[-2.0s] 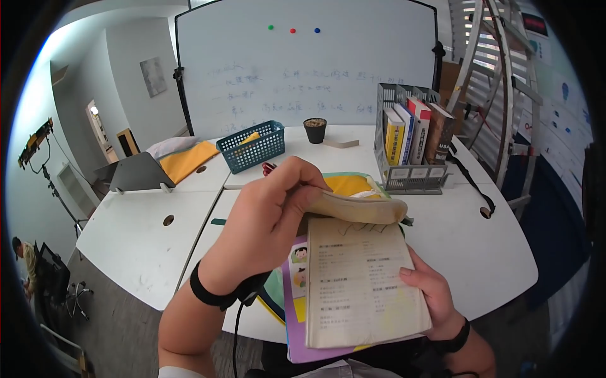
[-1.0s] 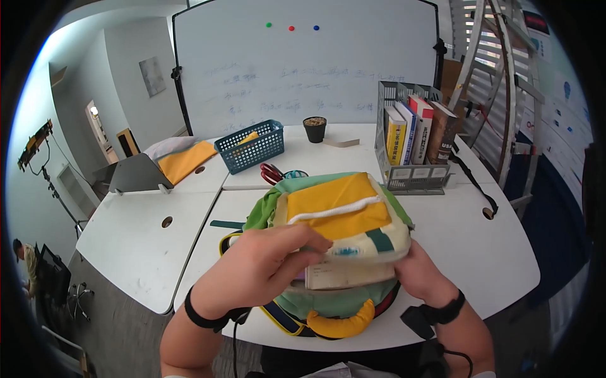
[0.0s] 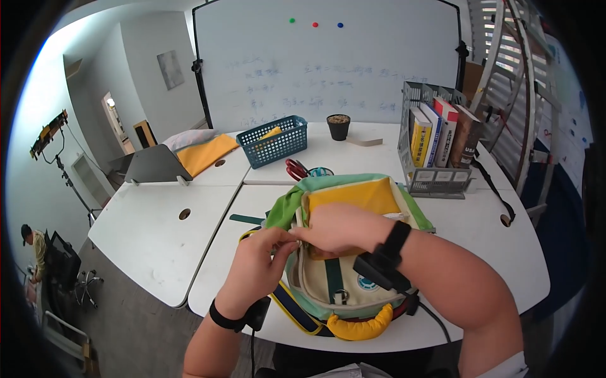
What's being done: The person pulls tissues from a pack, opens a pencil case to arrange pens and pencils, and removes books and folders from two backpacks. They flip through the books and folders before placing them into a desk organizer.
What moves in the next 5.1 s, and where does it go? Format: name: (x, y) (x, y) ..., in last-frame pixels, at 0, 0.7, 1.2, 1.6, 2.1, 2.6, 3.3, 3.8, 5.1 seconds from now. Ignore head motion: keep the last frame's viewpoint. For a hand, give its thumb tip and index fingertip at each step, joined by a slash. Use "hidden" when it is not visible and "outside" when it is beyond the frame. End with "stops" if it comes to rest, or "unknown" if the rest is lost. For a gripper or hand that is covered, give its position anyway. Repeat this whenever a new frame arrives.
green, yellow and cream backpack: (336, 257) (342, 240) (345, 244) (350, 243) (356, 248) (348, 262) (199, 244) (200, 237) (200, 237)
left hand: (294, 247)/(292, 244) (323, 309)/(324, 301) (301, 276)/(310, 269) (363, 303)/(377, 290) (367, 321)/(366, 308) (311, 295)/(295, 257) (158, 258)/(150, 228) (249, 306)/(242, 289) (341, 240)/(345, 236)
right hand: (300, 241)/(321, 240) (313, 284)/(345, 302) (358, 296)/(370, 293) (420, 287)/(422, 285) (437, 236)/(436, 231) (409, 252)/(400, 251) (238, 272)/(243, 241) (415, 234)/(412, 218) (383, 204)/(387, 181)

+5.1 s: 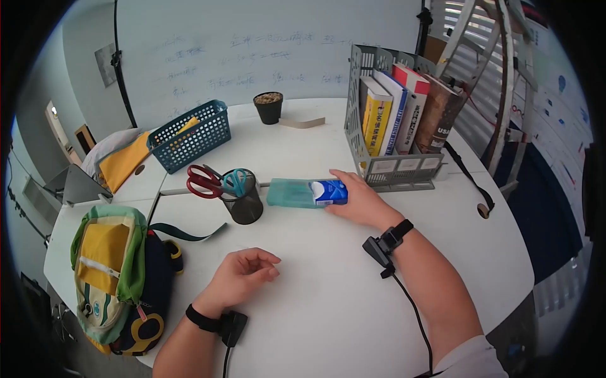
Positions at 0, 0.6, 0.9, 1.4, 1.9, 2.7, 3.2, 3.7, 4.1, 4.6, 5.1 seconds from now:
gray Bloody Harvest book with yellow spine: (374, 117) (374, 117) (365, 125) (380, 74) (373, 213) (312, 310) (307, 310) (322, 323) (322, 299) (319, 292) (312, 308)
left hand: (274, 272)/(279, 265) (266, 262)/(270, 256) (267, 264)/(272, 256) (269, 265)/(273, 259) (313, 315)/(273, 227) (260, 313)/(259, 253) (289, 307)/(264, 270) outside/(340, 329) (290, 360)/(289, 287) (262, 351)/(282, 294) (275, 320)/(266, 281)
right hand: (329, 209)/(332, 176) (362, 109)/(374, 83) (361, 102)/(366, 79) (394, 42)/(396, 29) (438, 184)/(445, 151) (368, 271)/(368, 226) (353, 284)/(350, 245) (354, 269)/(345, 263) (362, 270)/(373, 227) (369, 264)/(371, 228) (341, 279)/(348, 235)

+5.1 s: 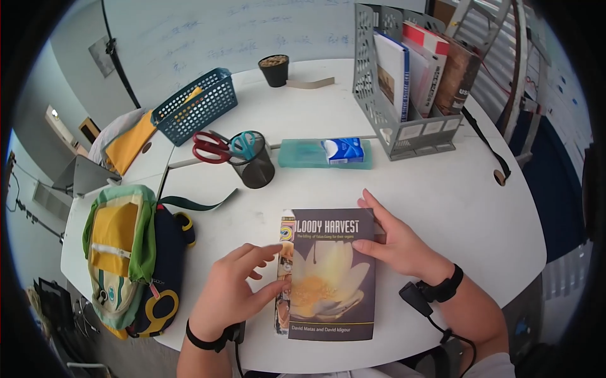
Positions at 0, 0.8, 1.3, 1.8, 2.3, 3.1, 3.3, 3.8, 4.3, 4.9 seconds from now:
blue and white That Justice Shall Be Done book: (392, 76) (395, 73) (443, 23) (342, 268) (334, 282) (247, 230) (315, 251) (330, 276) (249, 331) hidden
red, white and black Chinese book: (428, 62) (428, 62) (428, 62) (428, 62) (428, 62) (423, 51) (424, 53) (481, 7) (355, 248) (338, 261)
clear folder of white papers: (419, 78) (419, 78) (419, 78) (419, 78) (419, 78) (415, 73) (416, 75) (464, 27) (346, 279) (392, 232)
left hand: (290, 288)/(279, 246) (300, 301)/(282, 240) (298, 300)/(285, 240) (282, 282)/(285, 237) (292, 290)/(268, 231) (245, 298)/(237, 209) (351, 301)/(373, 236) (320, 326)/(320, 223) (284, 303)/(249, 210) (251, 265)/(254, 252)
right hand: (358, 241)/(364, 195) (394, 90)/(396, 68) (473, 32)/(480, 4) (381, 244)/(390, 193) (400, 195)/(404, 150) (424, 61)/(438, 27) (423, 62)/(436, 32) unknown

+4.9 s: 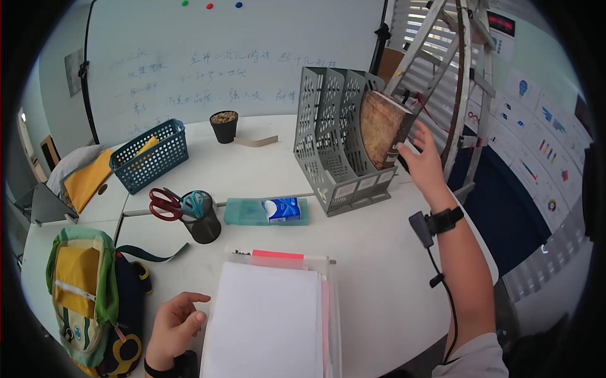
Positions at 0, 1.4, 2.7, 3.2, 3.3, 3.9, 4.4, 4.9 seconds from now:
brown USA book: (384, 129) (275, 316) (275, 316) (275, 316) (275, 316) (266, 336) (236, 335) (170, 226)
gray plastic file organizer: (344, 143) (344, 143) (372, 190) (375, 186) (377, 187) (371, 188) stops
left hand: (207, 312)/(207, 301) (171, 301)/(197, 277) (147, 296)/(168, 267) (155, 311)/(189, 282) (153, 318)/(187, 282) (184, 336)/(223, 315) (181, 342)/(194, 317) (79, 264)/(102, 236)
right hand: (398, 144)/(417, 123) (345, 247)/(333, 240) (406, 274)/(406, 238) (403, 267)/(401, 239) (403, 267)/(402, 238) (339, 348)/(311, 288) (302, 358)/(302, 282) (379, 325)/(357, 222)

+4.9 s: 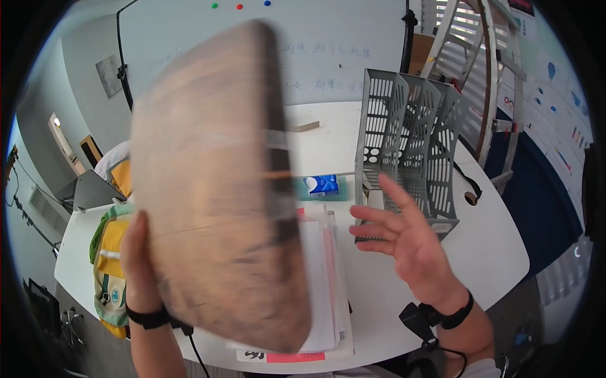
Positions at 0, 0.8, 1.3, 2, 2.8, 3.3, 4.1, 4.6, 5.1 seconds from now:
red, white and black Chinese book: (327, 307) (327, 307) (327, 307) (327, 307) (319, 273) (401, 218) (459, 129) (424, 132) (411, 151)
clear folder of white papers: (316, 282) (316, 282) (316, 282) (284, 277) (251, 273) (233, 267) (294, 290) (292, 291) (280, 294)
brown USA book: (220, 189) (422, 118) (378, 147) (388, 147) stops
left hand: (134, 218)/(158, 199) (210, 274)/(211, 244) (226, 286)/(224, 257) (250, 295)/(238, 263) (196, 267)/(195, 255) (182, 271)/(192, 264) (237, 281)/(239, 270) (244, 284)/(242, 269) (241, 298)/(242, 282)
right hand: (388, 263)/(379, 183) (420, 140)/(466, 104) (368, 164)/(404, 127) (327, 292)/(341, 290) (336, 279)/(354, 221) (456, 277)/(457, 224) (454, 158)/(472, 135) (413, 152)/(439, 129) (397, 200)/(412, 162)

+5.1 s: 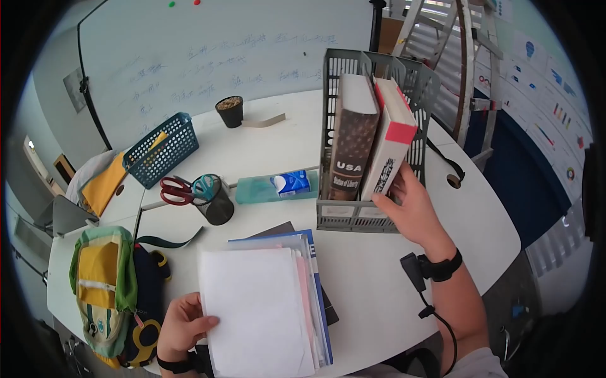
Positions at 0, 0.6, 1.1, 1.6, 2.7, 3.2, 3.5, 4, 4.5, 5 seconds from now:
gray Bloody Harvest book with yellow spine: (329, 307) (329, 307) (329, 307) (329, 307) (302, 268) (258, 256) (305, 294) (362, 276) (442, 263) (470, 125)
blue and white That Justice Shall Be Done book: (317, 298) (317, 298) (317, 298) (317, 298) (256, 281) (274, 305) (332, 322) (403, 271) (496, 222) (522, 134)
clear folder of white papers: (258, 310) (436, 230) (487, 154) (422, 109) (410, 113) stops
left hand: (218, 318)/(217, 300) (375, 321)/(386, 305) (359, 282)/(358, 220) (287, 294)/(274, 249) (219, 291)/(217, 275) (269, 357)/(225, 292) (306, 363)/(276, 299) (362, 351)/(333, 290) (383, 371)/(439, 322) (304, 349)/(293, 284)
right hand: (375, 196)/(388, 151) (377, 354)/(396, 248) (507, 177)/(500, 160) (420, 120)/(410, 100) (308, 293)/(316, 257) (341, 317)/(343, 243) (354, 334)/(345, 258) (384, 326)/(409, 264) (437, 328)/(495, 293) (484, 144)/(525, 130)

